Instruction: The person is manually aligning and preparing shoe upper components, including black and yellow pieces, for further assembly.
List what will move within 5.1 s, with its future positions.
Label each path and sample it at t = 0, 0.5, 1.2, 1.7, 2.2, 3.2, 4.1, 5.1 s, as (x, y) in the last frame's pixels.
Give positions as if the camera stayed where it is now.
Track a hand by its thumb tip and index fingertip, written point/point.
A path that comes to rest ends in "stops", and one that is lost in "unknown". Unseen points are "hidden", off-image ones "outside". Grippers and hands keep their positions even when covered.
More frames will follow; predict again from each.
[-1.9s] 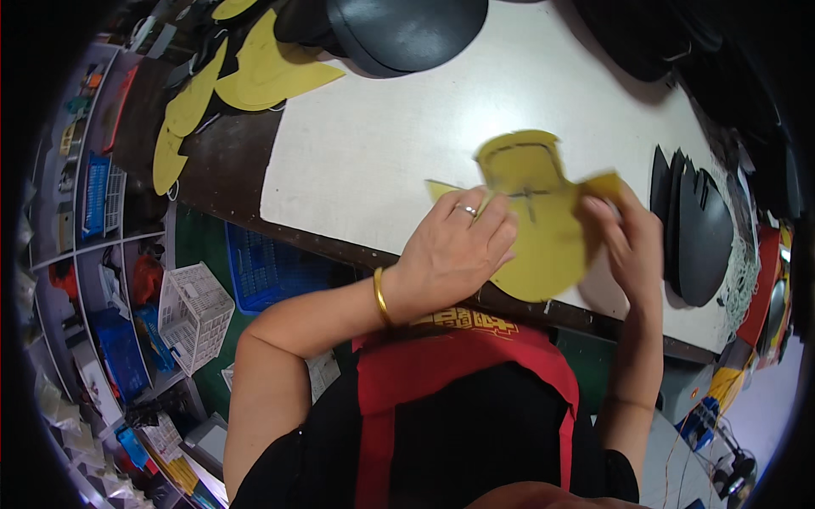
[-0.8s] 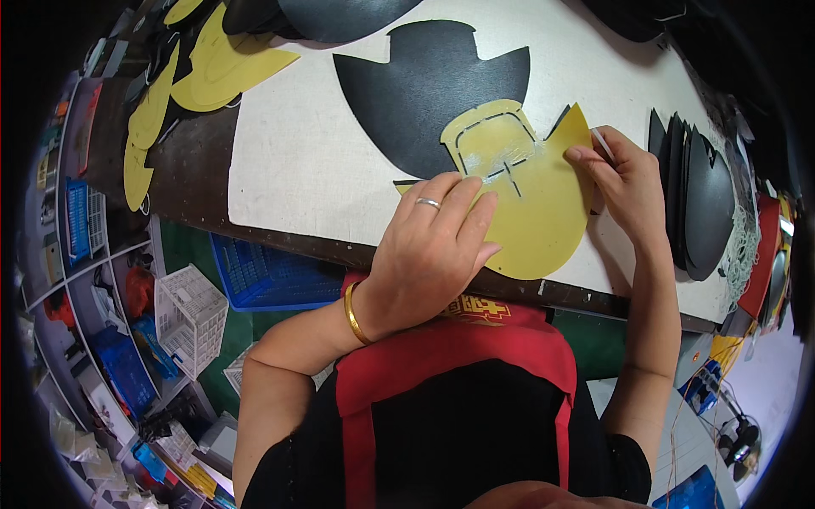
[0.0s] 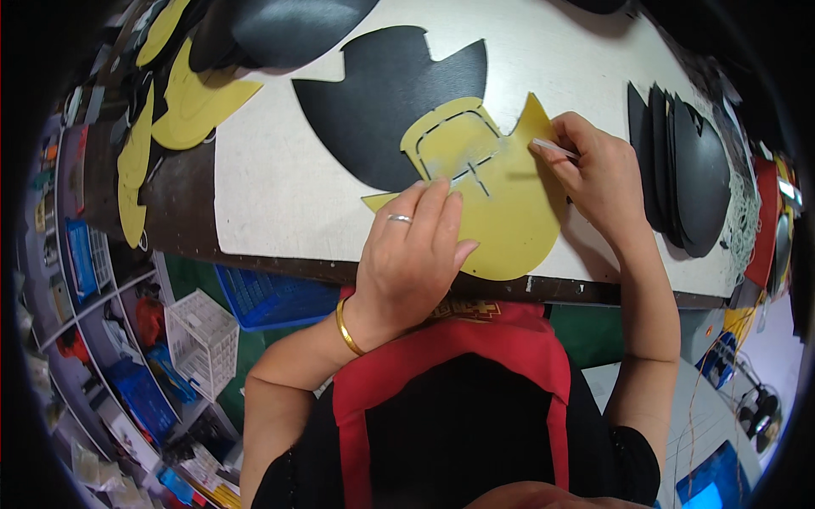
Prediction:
yellow shoe upper template: (486, 197) (493, 202) (493, 193) (497, 192) (711, 176) (498, 181) stops
thin marking pen: (555, 149) (444, 166) (517, 176) (601, 136) (596, 125) (588, 107) (566, 102) (559, 125)
left hand: (460, 243)/(455, 191) (472, 237)/(472, 190) (471, 237)/(474, 190) (469, 235)/(470, 190) (418, 178)/(414, 148) (466, 237)/(464, 186) unknown
right hand: (533, 144)/(553, 138) (452, 136)/(460, 134) (498, 159)/(509, 159) (580, 100)/(567, 107) (751, 202)/(746, 190) (555, 125)/(556, 121) (540, 119)/(550, 120) (513, 120)/(533, 127)

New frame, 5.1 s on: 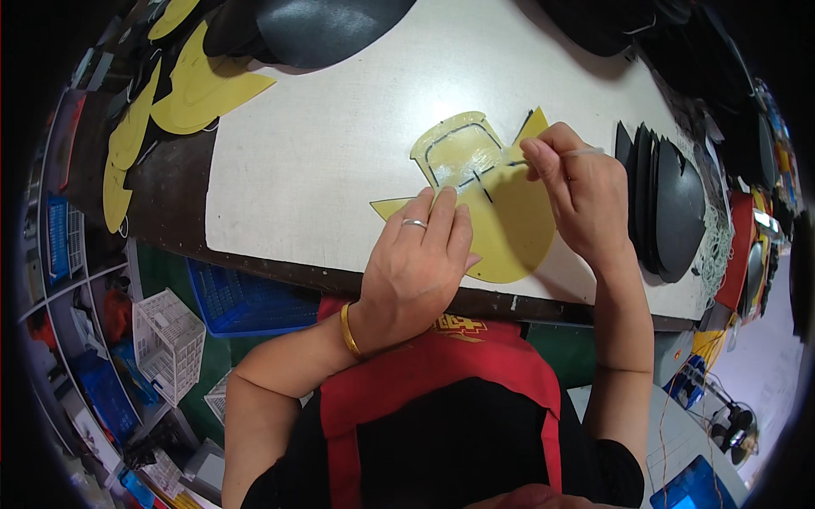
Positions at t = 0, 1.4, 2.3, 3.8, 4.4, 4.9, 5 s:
yellow shoe upper template: (490, 204) (658, 213) (672, 58) (625, 129) (511, 213) stops
thin marking pen: (555, 157) hidden hidden hidden (599, 181) (591, 172) (593, 172)
black leather shoe upper: hidden hidden hidden (520, 199) (448, 164) stops
left hand: (463, 263)/(463, 210) (593, 139)/(572, 134) (639, 101)/(655, 70) (494, 281)/(518, 262) (466, 253)/(487, 224) (480, 236)/(501, 196) (480, 233)/(499, 194)
right hand: (514, 148)/(530, 157) (692, 235)/(688, 239) (685, 160)/(666, 124) (681, 191)/(671, 176) (578, 179)/(574, 184) (574, 168)/(577, 166) (572, 167)/(576, 166)

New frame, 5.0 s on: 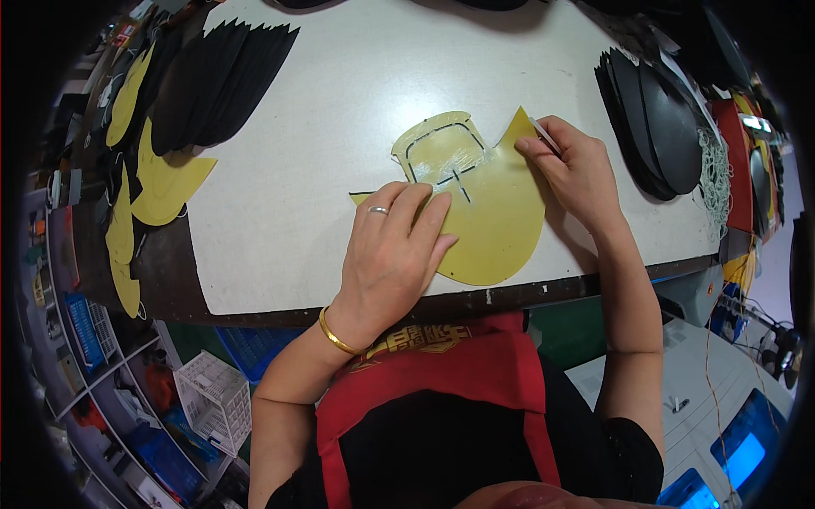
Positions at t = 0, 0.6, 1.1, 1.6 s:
thin marking pen: (545, 136) (518, 127) (490, 118) (536, 106)
right hand: (520, 139)/(527, 135) (550, 118)/(550, 120) (467, 113)/(464, 127) (524, 116)/(520, 120)

